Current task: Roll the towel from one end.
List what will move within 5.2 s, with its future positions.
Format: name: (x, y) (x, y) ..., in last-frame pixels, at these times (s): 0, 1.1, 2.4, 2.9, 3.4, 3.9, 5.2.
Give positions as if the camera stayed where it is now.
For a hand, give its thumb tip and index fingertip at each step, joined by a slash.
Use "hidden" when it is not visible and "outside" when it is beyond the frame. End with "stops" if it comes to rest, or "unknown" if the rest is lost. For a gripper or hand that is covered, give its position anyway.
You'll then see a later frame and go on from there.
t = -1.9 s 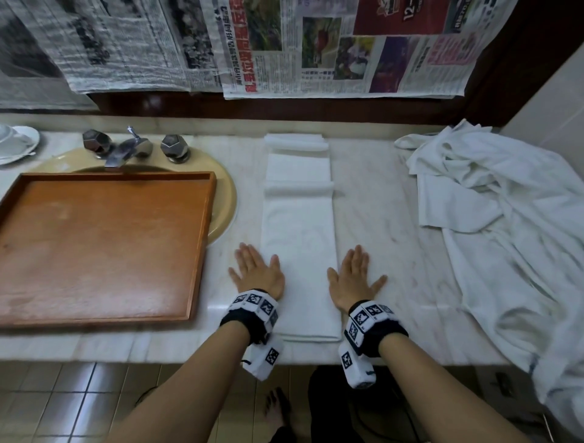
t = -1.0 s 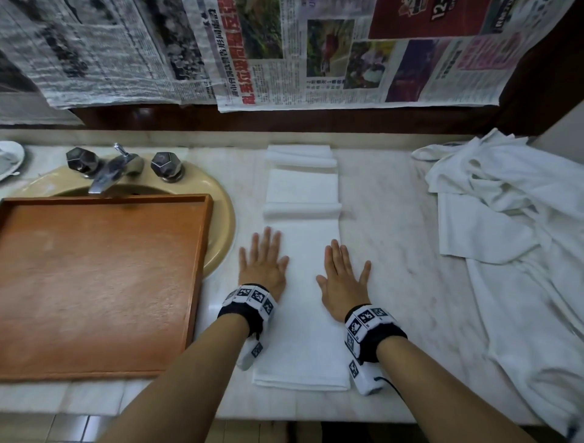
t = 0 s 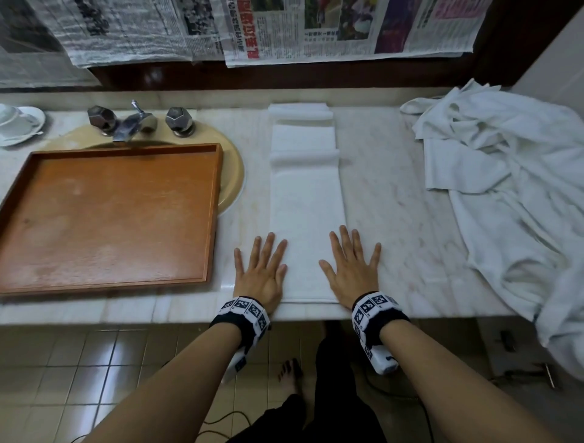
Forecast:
white hand towel: (306, 203) (308, 203) (308, 200) (307, 197) (307, 196) (308, 196) (306, 189)
left hand: (283, 264)/(281, 239) (284, 298)/(285, 292) (289, 287)/(285, 282) (285, 279)/(285, 274) (284, 269)/(285, 271) (287, 282)/(285, 278) (279, 285)/(285, 275)
right hand: (323, 260)/(334, 235) (334, 297)/(331, 296) (335, 293)/(339, 290) (346, 279)/(338, 274) (345, 270)/(340, 271) (338, 292)/(337, 288) (350, 283)/(335, 270)

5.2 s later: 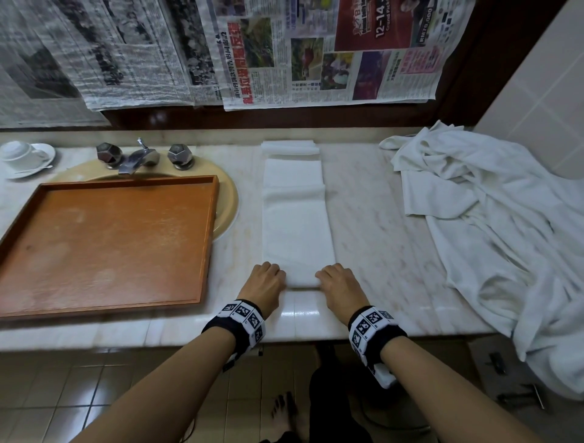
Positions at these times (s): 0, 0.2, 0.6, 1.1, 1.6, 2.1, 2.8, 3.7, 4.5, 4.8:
left hand: (270, 306)/(275, 296) (283, 286)/(283, 278) (280, 281)/(283, 281) (278, 297)/(282, 292) (282, 278)/(288, 275) (293, 288)/(291, 282) (285, 302)/(300, 286) (286, 282)/(299, 271) (294, 290)/(301, 272) (288, 287)/(296, 276)
right hand: (338, 304)/(323, 291) (328, 288)/(318, 281) (325, 281)/(319, 279) (325, 303)/(315, 289) (320, 277)/(316, 275) (313, 295)/(309, 286) (314, 282)/(303, 272) (317, 291)/(308, 275) (316, 282)/(305, 272) (321, 289)/(309, 275)

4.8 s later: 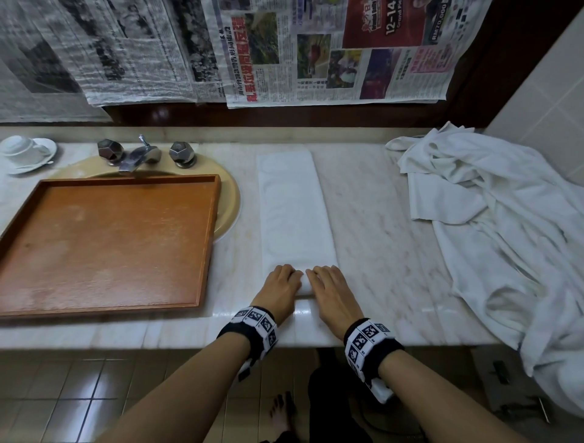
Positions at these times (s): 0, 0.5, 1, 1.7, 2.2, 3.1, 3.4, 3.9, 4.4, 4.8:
white hand towel: (296, 226) (295, 228) (295, 238) (297, 236) (294, 239) (299, 239) (299, 247) (302, 246) (304, 246) (305, 257)
left hand: (289, 291)/(298, 281) (289, 286)/(298, 280) (291, 295)/(295, 284) (288, 295)/(294, 282) (286, 297)/(296, 279) (286, 282)/(295, 275) (285, 299)/(295, 280) (290, 291)/(300, 268) (294, 275)/(304, 256) (290, 294)/(301, 270)
right hand: (322, 295)/(311, 280) (316, 292)/(308, 278) (312, 288)/(305, 276) (311, 289)/(306, 276) (313, 283)/(307, 273) (319, 287)/(308, 268) (318, 284)/(305, 266) (311, 277)/(305, 264) (322, 283)/(313, 259) (315, 273)/(308, 261)

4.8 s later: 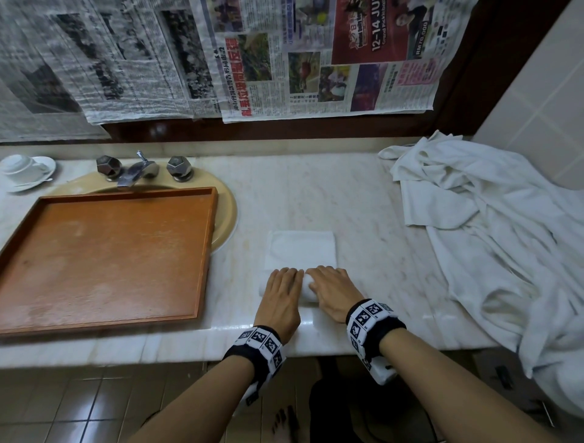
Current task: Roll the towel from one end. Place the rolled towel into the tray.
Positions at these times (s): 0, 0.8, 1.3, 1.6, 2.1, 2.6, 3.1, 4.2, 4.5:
white hand towel: (302, 266) (304, 268) (304, 262) (307, 252) (308, 238) (307, 251) (224, 241) (150, 275) (144, 278)
left hand: (288, 303)/(299, 279) (282, 307)/(298, 277) (290, 283)/(301, 266) (296, 261)/(304, 248) (300, 272)/(298, 232) (300, 285)/(301, 249) (243, 268)/(235, 239) (163, 259)/(151, 265) (83, 309)/(69, 302)
right hand: (312, 281)/(305, 269) (308, 278)/(312, 279) (320, 303)/(313, 270) (321, 299)/(314, 253) (314, 268)/(310, 233) (313, 278)/(313, 251) (250, 262)/(248, 235) (182, 277)/(186, 284) (163, 286)/(199, 262)

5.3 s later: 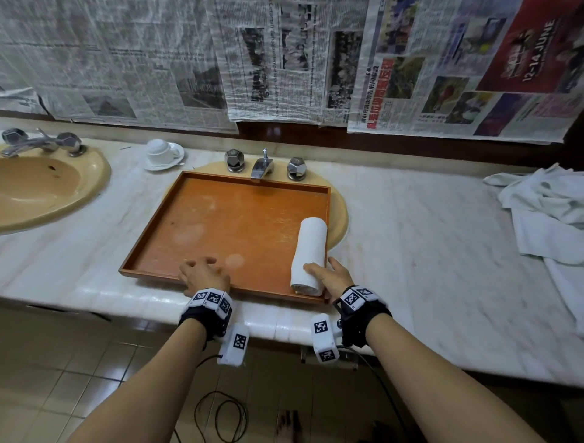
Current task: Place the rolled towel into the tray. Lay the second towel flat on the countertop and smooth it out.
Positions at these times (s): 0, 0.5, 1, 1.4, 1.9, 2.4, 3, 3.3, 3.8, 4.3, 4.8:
white hand towel: hidden hidden outside outside outside outside outside outside outside (473, 248) (419, 278)
brown wooden tray: (240, 235) (253, 236) stops
left hand: (222, 276)/(216, 265) (398, 208)/(401, 205) outside outside outside outside outside unknown
right hand: (308, 264)/(323, 254) (441, 235)/(442, 227) outside outside outside unknown

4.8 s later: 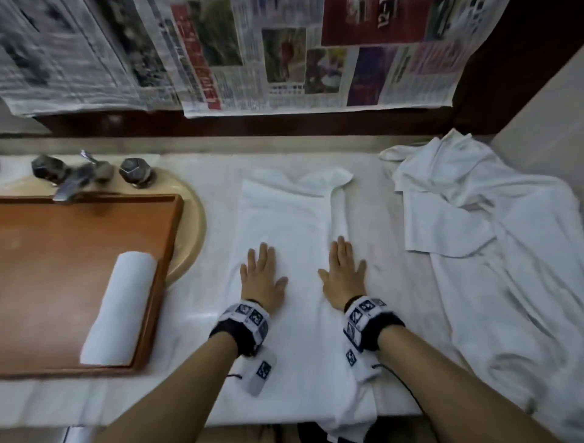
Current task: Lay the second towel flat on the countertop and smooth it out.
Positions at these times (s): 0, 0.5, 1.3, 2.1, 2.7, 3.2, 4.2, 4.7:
white hand towel: (292, 297) (300, 281) (307, 276) stops
left hand: (282, 275)/(268, 247) (254, 292)/(242, 267) (295, 354)/(289, 320) (293, 346)/(281, 314) (257, 299)/(236, 281) (296, 253)/(280, 236) (271, 223)/(256, 209) (275, 194)/(258, 184)
right hand: (321, 271)/(335, 245) (345, 295)/(359, 268) (312, 371)/(315, 331) (297, 352)/(298, 315) (359, 298)/(382, 279) (336, 259)/(350, 234) (335, 234)/(350, 213) (335, 199)/(350, 182)

